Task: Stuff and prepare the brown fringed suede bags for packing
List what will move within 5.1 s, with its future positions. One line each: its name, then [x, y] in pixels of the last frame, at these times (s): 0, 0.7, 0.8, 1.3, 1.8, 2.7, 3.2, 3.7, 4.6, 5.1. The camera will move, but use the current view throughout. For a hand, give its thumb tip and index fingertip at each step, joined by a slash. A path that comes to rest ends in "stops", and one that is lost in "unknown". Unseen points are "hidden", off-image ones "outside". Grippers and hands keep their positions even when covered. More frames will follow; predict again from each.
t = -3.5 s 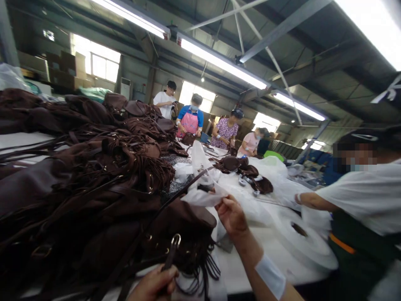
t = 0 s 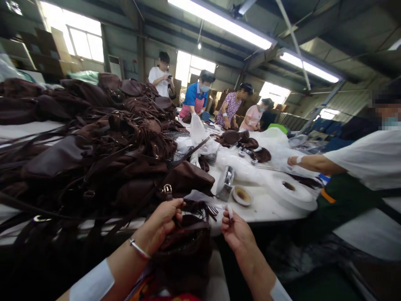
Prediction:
brown fringed suede bag with buckle strap: [185, 247] [183, 264] [186, 266] [192, 265] [191, 265] [203, 262] [195, 254] [197, 258] [201, 265] [199, 265]
white translucent wrapping strip: [204, 199] [216, 225] [218, 226] [228, 230] [221, 213] [234, 200] [238, 203] [241, 205] [248, 208] [241, 204]
left hand: [184, 199]/[182, 202] [208, 206]/[205, 222] [209, 208]/[208, 228] [223, 218]/[216, 224] [220, 218]/[210, 219] [230, 206]/[223, 218] [222, 190]/[215, 185] unknown
right hand: [227, 206]/[228, 207] [206, 224]/[202, 223] [208, 230]/[205, 230] [206, 232]/[203, 236] [209, 242]/[206, 248] [225, 201]/[224, 203] [234, 205]/[234, 204] [236, 205]/[234, 205] [237, 199]/[234, 199] [239, 198]/[235, 198]

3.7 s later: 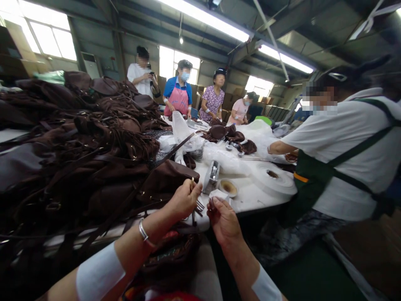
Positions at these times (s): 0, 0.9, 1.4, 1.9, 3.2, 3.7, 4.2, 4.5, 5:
brown fringed suede bag with buckle strap: [170, 258] [175, 265] [175, 264] [176, 265] [178, 267] [180, 270] [175, 266] stops
white translucent wrapping strip: [219, 198] [226, 200] [219, 197] [219, 198] [231, 197] [225, 196] [224, 198] [220, 194] [217, 192]
right hand: [213, 199]/[213, 198] [214, 192]/[213, 193] [216, 191]/[214, 192] [214, 191]/[213, 194] [221, 197]/[217, 198] [225, 198]/[221, 198] [218, 201]/[215, 200] [215, 201]/[212, 209] [211, 206]/[210, 197]

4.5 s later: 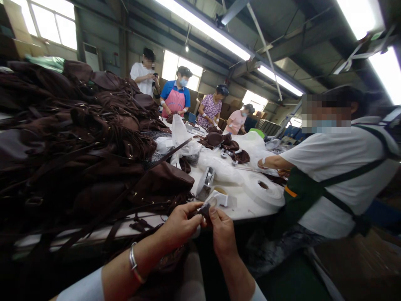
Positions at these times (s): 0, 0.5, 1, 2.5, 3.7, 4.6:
brown fringed suede bag with buckle strap: [166, 272] [165, 275] [158, 281] [157, 281] [152, 280] [155, 283]
white translucent wrapping strip: [216, 201] [213, 199] [205, 198] [198, 221] [207, 211] [201, 212]
left hand: [204, 218]/[210, 206] [201, 212]/[207, 205] [203, 216]/[208, 216] [197, 225]/[196, 232] [195, 222]/[195, 231] [192, 231]/[194, 230]
right hand: [210, 208]/[207, 216] [207, 213]/[206, 204] [206, 209]/[202, 212] [204, 221]/[199, 226] [200, 227]/[198, 237] [200, 229]/[197, 238]

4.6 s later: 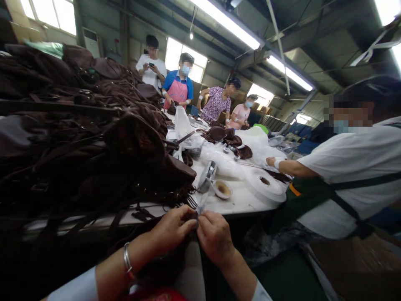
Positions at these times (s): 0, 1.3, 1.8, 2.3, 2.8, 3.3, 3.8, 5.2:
brown fringed suede bag with buckle strap: [157, 269] hidden hidden hidden [151, 266] [171, 269] [173, 260] [181, 257]
white translucent wrapping strip: [202, 205] hidden hidden hidden [203, 220] [215, 210] [220, 207] [221, 201]
brown fringed suede bag: [139, 150] [102, 236] [102, 163] [102, 103] hidden hidden hidden hidden
right hand: [201, 221]/[198, 229] [157, 231]/[156, 195] unknown

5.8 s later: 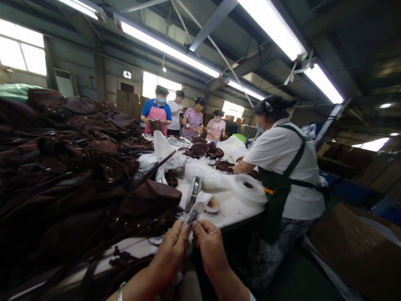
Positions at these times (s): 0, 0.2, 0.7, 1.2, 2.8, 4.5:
brown fringed suede bag with buckle strap: [175, 291] hidden hidden hidden [181, 274] [156, 291]
white translucent wrapping strip: [196, 212] [195, 211] [195, 215] [193, 214] [200, 219] [205, 214]
left hand: [191, 224]/[192, 232] [188, 222]/[190, 220] [188, 227]/[191, 233] [187, 227]/[193, 221] [191, 237]/[188, 250] [195, 244]/[197, 241]
right hand: [194, 221]/[194, 233] [194, 226]/[194, 238] [197, 219]/[197, 230] [192, 232]/[191, 242] unknown

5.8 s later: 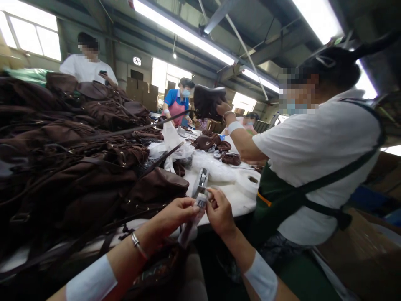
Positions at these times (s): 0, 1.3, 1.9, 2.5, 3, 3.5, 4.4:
brown fringed suede bag with buckle strap: [162, 269] [157, 273] [158, 275] [161, 275] [162, 279] [160, 278] [155, 283]
white translucent wrapping strip: [195, 213] [191, 227] [189, 224] [187, 221] [184, 222] [181, 225] [177, 232]
left hand: [202, 208]/[200, 215] [185, 218]/[193, 221] [193, 223]/[191, 228] [191, 219]/[182, 228] [184, 220]/[182, 224] [179, 222]/[180, 229] unknown
right hand: [205, 199]/[203, 193] [191, 219]/[189, 219] [198, 218]/[190, 212] [195, 220]/[188, 215] [184, 221]/[181, 221] [185, 225]/[181, 232] [179, 237]/[178, 239]

